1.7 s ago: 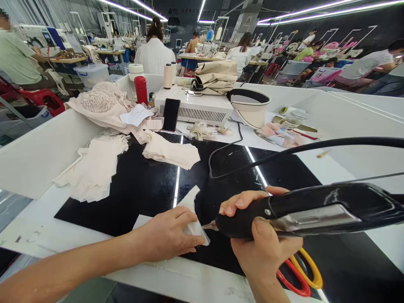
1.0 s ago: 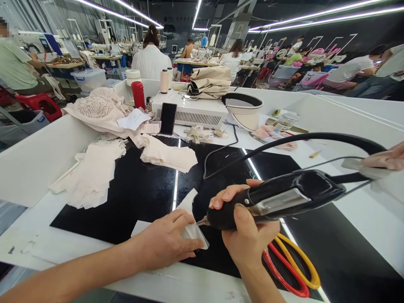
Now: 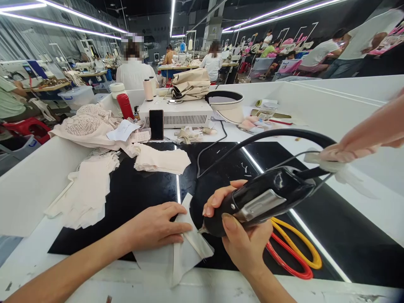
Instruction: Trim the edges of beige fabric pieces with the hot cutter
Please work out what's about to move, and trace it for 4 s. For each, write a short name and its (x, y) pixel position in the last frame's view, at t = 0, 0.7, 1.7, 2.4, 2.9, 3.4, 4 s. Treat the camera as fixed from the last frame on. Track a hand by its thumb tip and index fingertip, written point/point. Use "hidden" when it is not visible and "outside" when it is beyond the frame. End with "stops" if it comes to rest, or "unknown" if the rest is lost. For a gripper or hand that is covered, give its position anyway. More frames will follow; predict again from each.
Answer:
black handheld hot cutter: (259, 200) (260, 195) (246, 190) (250, 193) (249, 192) (241, 184) (229, 178)
left hand: (184, 238)/(190, 228) (187, 249)/(196, 232) (193, 242)/(191, 228) (182, 226)/(189, 223) (181, 237)/(190, 227) stops
right hand: (221, 208)/(231, 186) (223, 203)/(233, 182) (217, 193)/(225, 178) (214, 198)/(226, 181) (215, 200)/(226, 181) (210, 186)/(221, 173) (202, 181)/(216, 169)

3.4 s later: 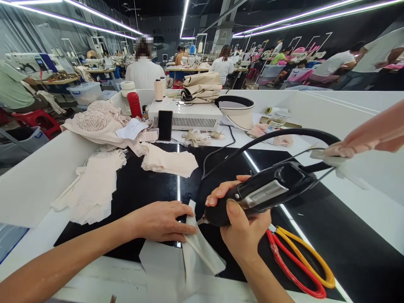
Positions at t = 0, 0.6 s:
black handheld hot cutter: (259, 194) (245, 187)
right hand: (224, 193)/(236, 181) (215, 187)/(230, 176)

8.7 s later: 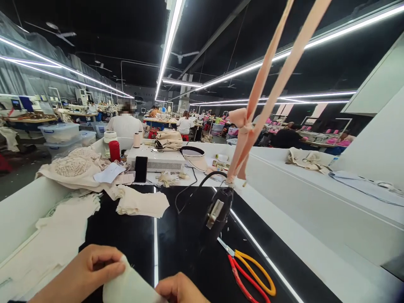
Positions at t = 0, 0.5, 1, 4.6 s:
beige fabric piece: (129, 288) (134, 202) (138, 200) (141, 201)
beige fabric piece: (50, 244) (50, 244) (50, 244) outside
left hand: (130, 262)/(125, 280) (121, 190)/(122, 197) (126, 205)/(131, 205) (110, 279)/(102, 295)

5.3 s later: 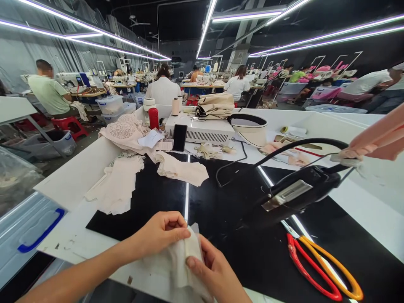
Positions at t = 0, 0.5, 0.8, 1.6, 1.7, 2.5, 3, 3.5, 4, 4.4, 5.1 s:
black handheld hot cutter: (294, 194) (294, 194) (294, 194) (259, 186) (256, 184) (244, 181) (241, 181) (239, 180) (240, 180) (240, 180) (234, 181)
beige fabric piece: (180, 263) (183, 255) (199, 250) (192, 253) (190, 254) (184, 255) (180, 255) stops
left hand: (193, 234)/(182, 236) (196, 221)/(189, 227) (204, 234)/(203, 236) (216, 253)/(211, 259) (216, 252)/(210, 259) (213, 251)/(211, 261) (207, 252)/(211, 262) (209, 257)/(214, 257) stops

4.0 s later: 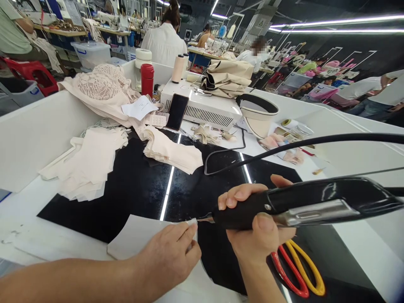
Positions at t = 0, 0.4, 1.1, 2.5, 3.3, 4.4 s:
black handheld hot cutter: (302, 205) (301, 205) (288, 205) (381, 281) (369, 284) (335, 259)
beige fabric piece: (158, 241) (158, 241) (157, 241) (154, 221) stops
left hand: (188, 244)/(194, 244) (187, 243)/(194, 243) (188, 242)/(194, 242) (185, 225)/(190, 227) (195, 233)/(193, 244) (199, 242)/(196, 248)
right hand: (255, 207)/(273, 178) (251, 207)/(270, 178) (244, 207)/(265, 179) (317, 281)/(332, 228) (311, 285)/(335, 239) (283, 255)/(309, 224)

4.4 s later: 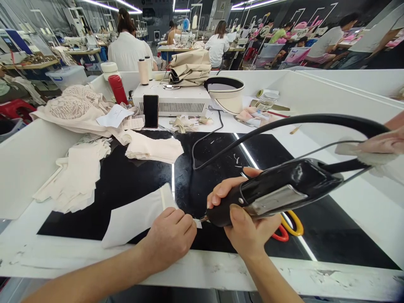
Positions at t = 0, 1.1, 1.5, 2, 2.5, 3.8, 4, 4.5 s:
black handheld hot cutter: (271, 194) (288, 207) (290, 207) (285, 207) (255, 189) (267, 202) (255, 201) (279, 207)
left hand: (191, 222)/(191, 228) (185, 223)/(188, 222) (177, 219)/(183, 220) stops
right hand: (229, 201)/(247, 172) (236, 221)/(254, 181) (237, 219)/(253, 180) (238, 220)/(255, 179) (215, 196)/(232, 168) (223, 212)/(239, 177) (214, 210)/(232, 177) (232, 216)/(251, 181)

